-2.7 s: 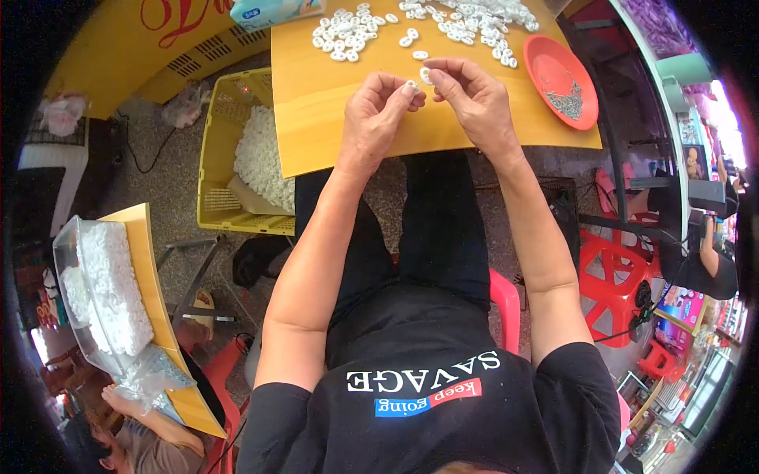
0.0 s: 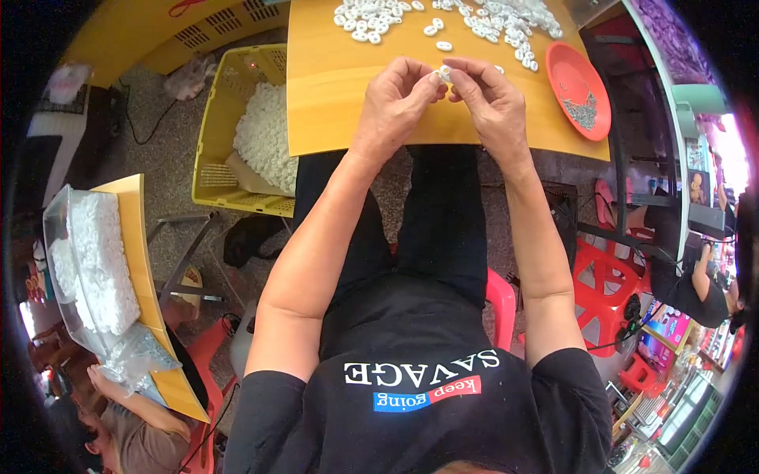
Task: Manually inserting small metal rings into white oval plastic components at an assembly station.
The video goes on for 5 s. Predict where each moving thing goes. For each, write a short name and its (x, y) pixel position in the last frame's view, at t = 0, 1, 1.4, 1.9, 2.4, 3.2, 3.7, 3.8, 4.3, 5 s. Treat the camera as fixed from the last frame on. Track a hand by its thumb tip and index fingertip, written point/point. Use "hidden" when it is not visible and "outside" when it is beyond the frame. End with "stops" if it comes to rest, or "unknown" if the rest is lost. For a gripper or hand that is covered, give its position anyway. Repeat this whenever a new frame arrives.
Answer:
small white plastic insert: (440, 75) (429, 79) (405, 95) (298, 93) hidden hidden hidden hidden hidden hidden
white oval plastic shell: (446, 73) (431, 77) (406, 93) (298, 93) hidden hidden hidden hidden hidden hidden
small white plastic insert: hidden hidden hidden hidden hidden hidden hidden (451, 24) (435, 44) (435, 75)
left hand: (438, 75)/(437, 77) (423, 76)/(448, 74) (407, 98)/(428, 93) (304, 97)/(312, 79) (291, 84)/(290, 70) (434, 68)/(434, 52) (437, 70)/(438, 58) (436, 70)/(438, 57) (433, 55)/(431, 48) (434, 80)/(429, 73)
right hand: (455, 75)/(448, 62) (450, 80)/(447, 54) (429, 99)/(424, 56) (410, 75)/(400, 53) (485, 68)/(487, 62) (446, 7)/outside (461, 27)/(459, 22) (468, 25)/(465, 20) (449, 46)/(438, 40) (449, 79)/(447, 75)

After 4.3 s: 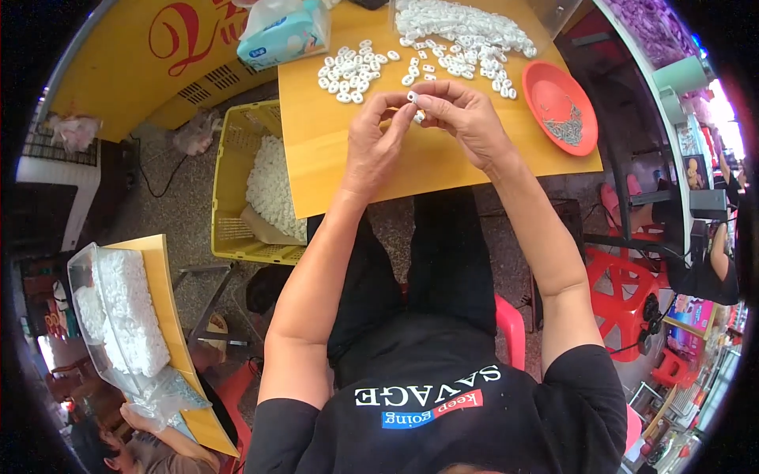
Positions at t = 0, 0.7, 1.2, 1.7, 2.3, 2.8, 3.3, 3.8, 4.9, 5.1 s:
small white plastic insert: (412, 96) (416, 127) (447, 128) (441, 127) (405, 118) (404, 115) (409, 115) stops
left hand: (411, 108)/(410, 99) (416, 132)/(411, 126) (439, 139)/(438, 131) (438, 129)/(440, 125) (404, 121)/(404, 115) (404, 117)/(403, 107) (404, 117)/(408, 104) (405, 115)/(414, 111) (412, 118)/(415, 122) (410, 118)/(414, 121)
right hand: (424, 97)/(414, 91) (429, 129)/(428, 124) (458, 132)/(447, 132) (469, 136)/(461, 135) (545, 107)/(545, 104) (564, 97)/(561, 88) (447, 118)/(437, 106) (444, 109)/(434, 102) (422, 112)/(423, 114) (419, 111)/(420, 112)

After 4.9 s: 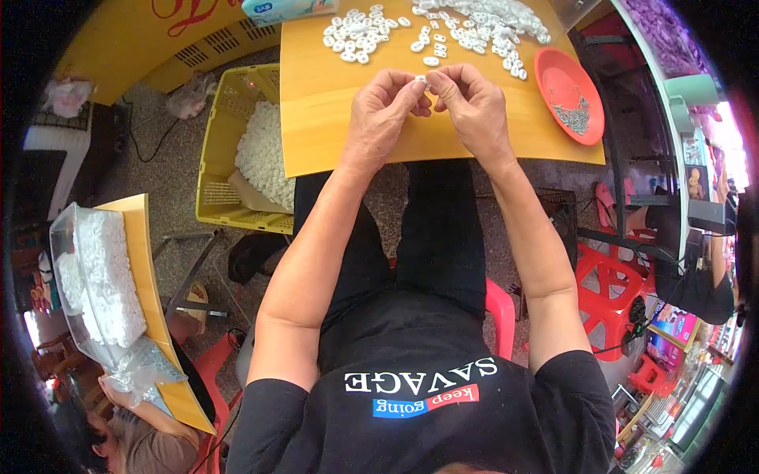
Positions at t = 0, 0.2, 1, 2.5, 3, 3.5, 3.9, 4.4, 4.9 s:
small white plastic insert: (421, 79) (419, 79) (418, 79) (402, 70) (411, 74) (414, 76) (415, 78) (418, 75) (426, 82)
left hand: (421, 81)/(423, 86) (419, 81)/(422, 85) (418, 82)/(420, 87) (399, 73)/(404, 75) (411, 76)/(414, 76) (413, 80)/(416, 80) (416, 80)/(417, 82) (413, 81)/(415, 86) (421, 88)/(425, 84)
right hand: (432, 76)/(433, 80) (429, 76)/(429, 78) (430, 77)/(439, 79) (432, 75)/(428, 65) (440, 72)/(431, 65) (442, 74)/(434, 64) (439, 78)/(433, 66) (433, 79)/(425, 69) (441, 83)/(441, 55)

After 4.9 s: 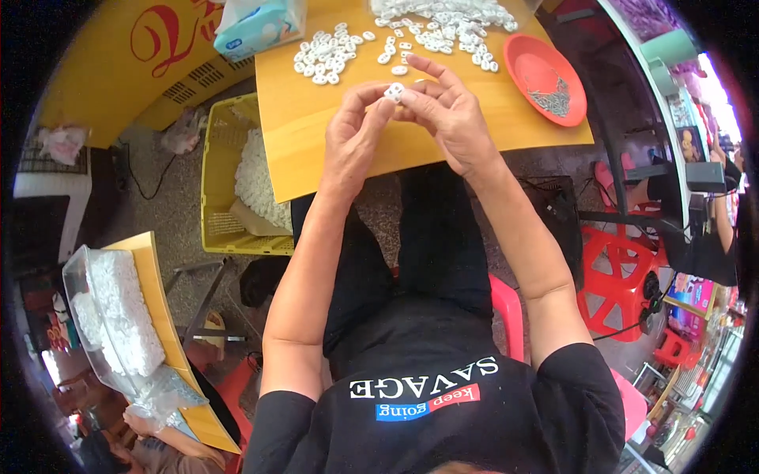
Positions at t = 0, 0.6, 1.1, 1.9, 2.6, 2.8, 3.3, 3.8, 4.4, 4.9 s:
small white plastic insert: (394, 94) (324, 152) hidden hidden hidden hidden hidden hidden hidden hidden
white oval plastic shell: (396, 91) (324, 152) hidden hidden hidden hidden hidden hidden hidden hidden
small white plastic insert: hidden (409, 58) (409, 58) (415, 58) (390, 101) (397, 98) (397, 102) stops
left hand: (389, 101)/(393, 96) (329, 162)/(344, 141) (248, 151)/(237, 134) (387, 100)/(392, 91) (379, 103)/(381, 101) (385, 101)/(385, 99) (386, 105)/(386, 102) (388, 104)/(387, 102) (393, 104)/(394, 102) (396, 104)/(396, 104)
right hand: (406, 93)/(405, 64) (346, 153)/(337, 97) (438, 74)/(432, 66) (420, 62)/(421, 60) (449, 87)/(448, 82) (533, 71)/(533, 68) (526, 75)/(527, 76) (546, 64)/(543, 59) (422, 91)/(415, 91) (408, 94)/(405, 98)

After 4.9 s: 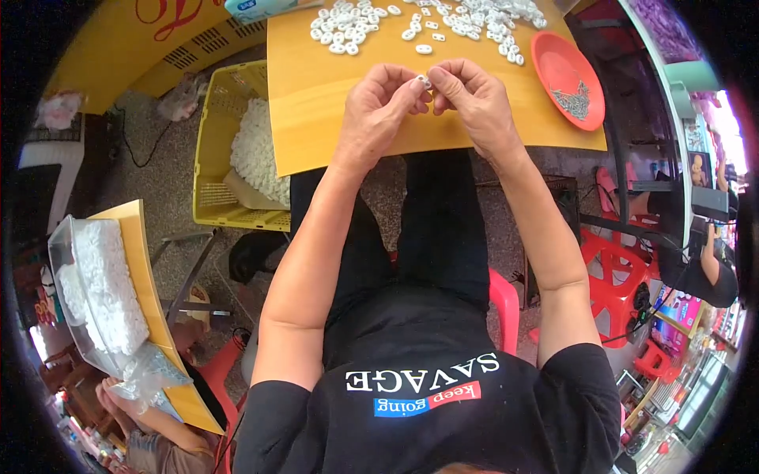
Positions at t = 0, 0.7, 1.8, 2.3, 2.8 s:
small white plastic insert: (423, 81) (421, 81) (413, 76) (415, 78) (409, 74)

